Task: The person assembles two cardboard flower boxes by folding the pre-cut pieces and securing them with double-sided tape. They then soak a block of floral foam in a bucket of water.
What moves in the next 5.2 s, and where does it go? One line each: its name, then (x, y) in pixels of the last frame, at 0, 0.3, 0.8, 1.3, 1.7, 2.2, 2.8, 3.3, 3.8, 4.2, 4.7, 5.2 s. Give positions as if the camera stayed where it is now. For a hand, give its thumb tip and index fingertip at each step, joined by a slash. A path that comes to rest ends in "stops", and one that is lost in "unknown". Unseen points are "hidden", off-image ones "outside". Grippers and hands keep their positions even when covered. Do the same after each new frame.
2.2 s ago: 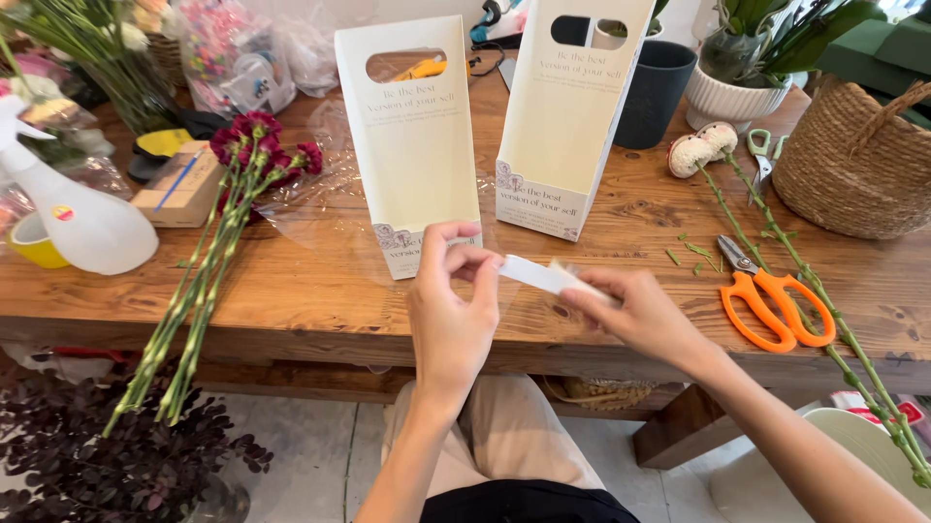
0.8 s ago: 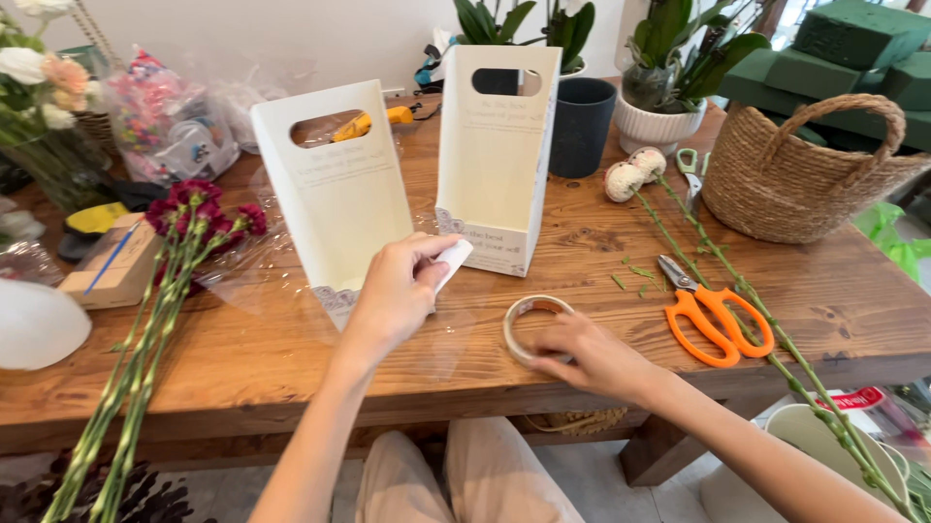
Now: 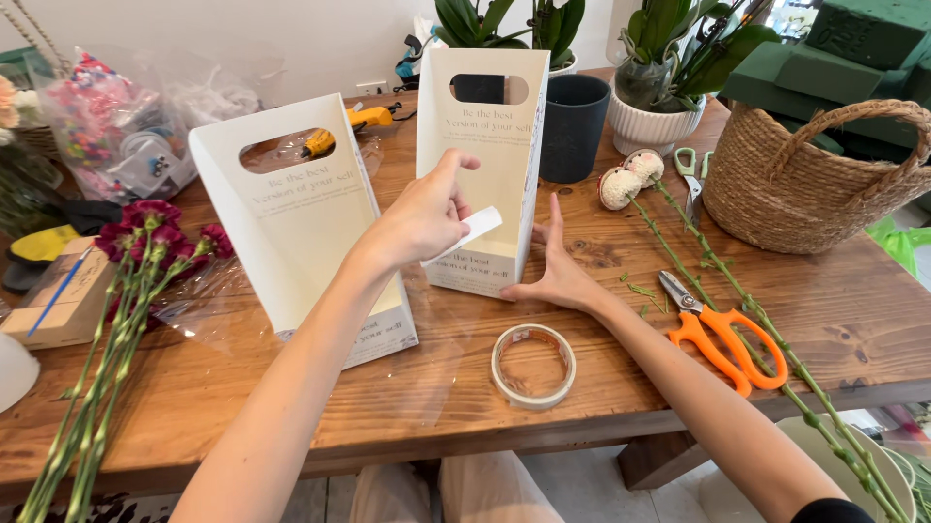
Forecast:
roll of double-sided tape: (532, 365) (532, 365) (532, 365) (532, 365) (532, 365) (532, 365) (532, 365) (548, 348) (527, 355) (522, 361) (546, 337) (557, 326)
white strip of tape: (468, 231) (486, 210) hidden hidden hidden hidden hidden hidden hidden hidden hidden hidden
white strip of tape: hidden hidden hidden hidden hidden hidden hidden hidden hidden hidden (476, 333) (418, 368)
left hand: (465, 237)/(476, 174) (472, 207)/(490, 166) (487, 243)/(504, 231) (496, 250)/(498, 244) (504, 244)/(505, 243) (481, 245)/(480, 253) (496, 258)/(497, 245) (492, 316)/(500, 303) (510, 347)/(506, 316) (490, 350)/(494, 320) (412, 335)/(425, 299) (519, 353)/(515, 356)
right hand: (497, 306)/(555, 198) (509, 312)/(553, 202) (516, 319)/(533, 221) (516, 317)/(533, 224) (514, 320)/(531, 225) (514, 319)/(530, 228) (516, 321)/(551, 227) (553, 392)/(565, 377) (520, 369)/(517, 368) (508, 365)/(506, 372) (524, 359)/(531, 359) (529, 365)/(540, 361)

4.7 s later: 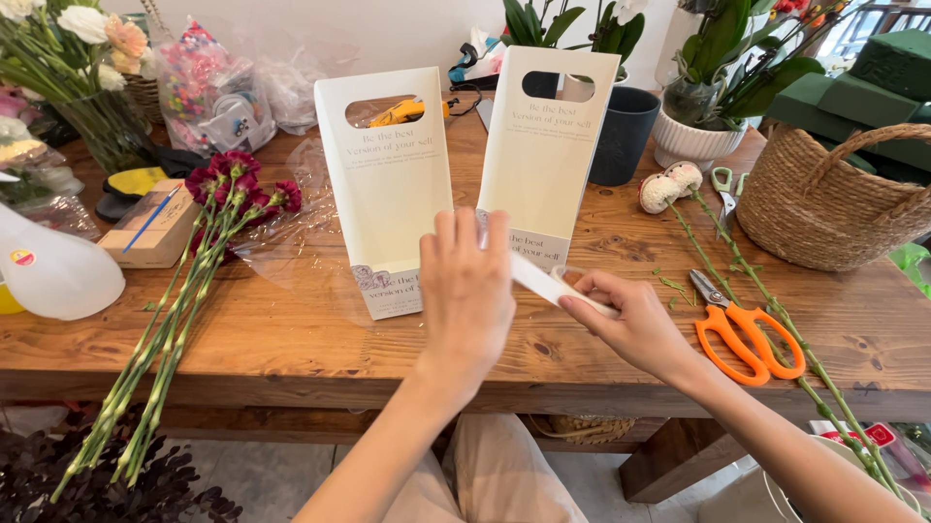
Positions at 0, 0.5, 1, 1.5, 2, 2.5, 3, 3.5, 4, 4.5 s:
cream cardboard flower box: (543, 160) (543, 160) (543, 160) (543, 160) (535, 168) (536, 200) (519, 193) (521, 188) (616, 140) (620, 157)
cream cardboard flower box: (388, 192) (388, 192) (388, 192) (388, 192) (388, 192) (388, 192) (388, 192) (388, 192) (388, 192) (426, 116)
roll of double-sided tape: (589, 295) (599, 287) (650, 284) (632, 304) stops
white strip of tape: (532, 278) (470, 312) (519, 260) (543, 148) (545, 226) (539, 253) hidden hidden hidden hidden
left hand: (480, 269)/(500, 234) (562, 309)/(558, 311) (523, 257)/(531, 256) (527, 172)/(552, 125) (538, 223)/(546, 223) (540, 266)/(536, 273) (545, 271)/(524, 247) (510, 244)/(509, 250) (485, 261)/(474, 228) (435, 234)/(441, 218)
right hand: (568, 310)/(573, 313) (571, 318)/(580, 316) (637, 320)/(645, 322) (591, 294)/(629, 218) (545, 291)/(580, 202) (553, 299)/(579, 215) (553, 298)/(579, 211) (553, 299)/(579, 212) (602, 262)/(636, 192) (620, 273)/(666, 189)

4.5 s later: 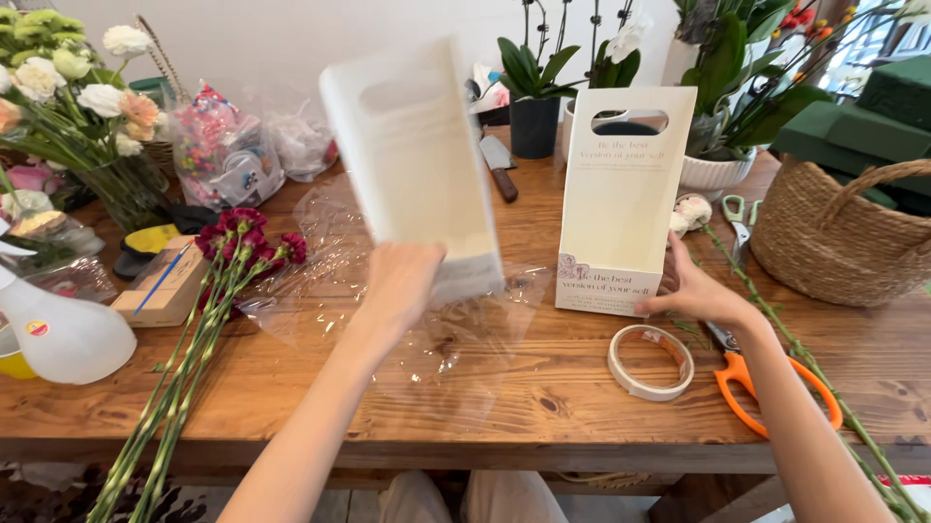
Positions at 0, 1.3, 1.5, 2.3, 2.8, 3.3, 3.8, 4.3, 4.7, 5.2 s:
cream cardboard flower box: (621, 200) (522, 181) (522, 181) (522, 181) (522, 181) (522, 181) (522, 181) hidden hidden hidden
cream cardboard flower box: (416, 174) (622, 207) (622, 207) (622, 207) (622, 207) (622, 207) (622, 207) (622, 207) hidden hidden
roll of double-sided tape: (650, 362) (427, 244) (438, 249) (438, 249) (438, 249) (438, 249) (438, 249) hidden hidden hidden
orange-handled scissors: (764, 378) (764, 378) (764, 378) (752, 373) (705, 397) (663, 385) (663, 385) (663, 385) (663, 385) hidden
left hand: (433, 286)/(439, 269) (461, 456)/(456, 403) (465, 460)/(460, 394) (451, 420)/(451, 426) (452, 419)/(453, 424) (631, 450)/(631, 453) outside outside outside outside/(850, 520)
right hand: (627, 324)/(672, 231) (417, 255)/(403, 242) (414, 296)/(415, 292) (759, 414)/(757, 345) (692, 416)/(694, 383) (824, 445)/(823, 395) outside outside outside outside

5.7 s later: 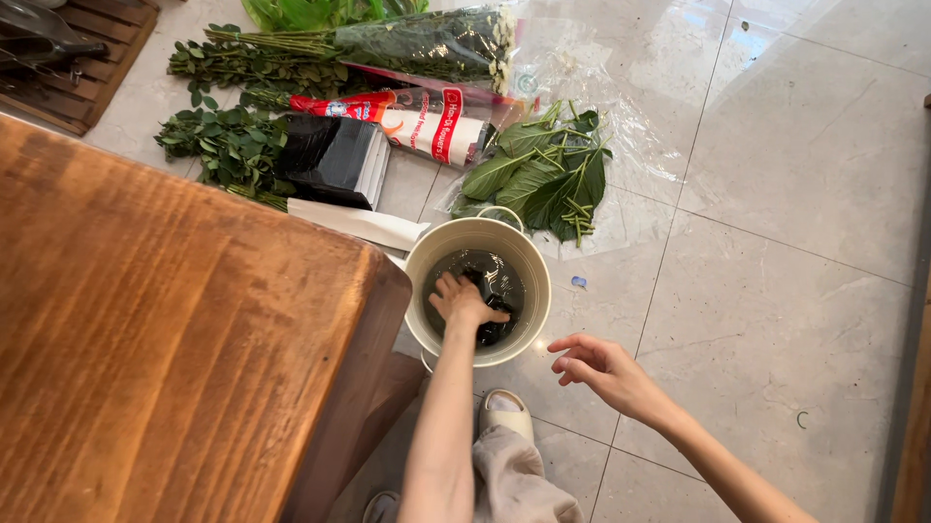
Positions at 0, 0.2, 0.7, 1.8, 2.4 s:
dark green floral foam block: (483, 308) (483, 303) (475, 303) (490, 274) (554, 271)
left hand: (510, 325)/(463, 281) (509, 341)/(475, 267) (507, 329)/(502, 276) (481, 296)/(428, 269) (480, 309)/(446, 277)
right hand: (566, 368)/(550, 355) (572, 370)/(557, 357) (576, 357)/(560, 355) (566, 329)/(525, 349) (586, 260)/(545, 261)

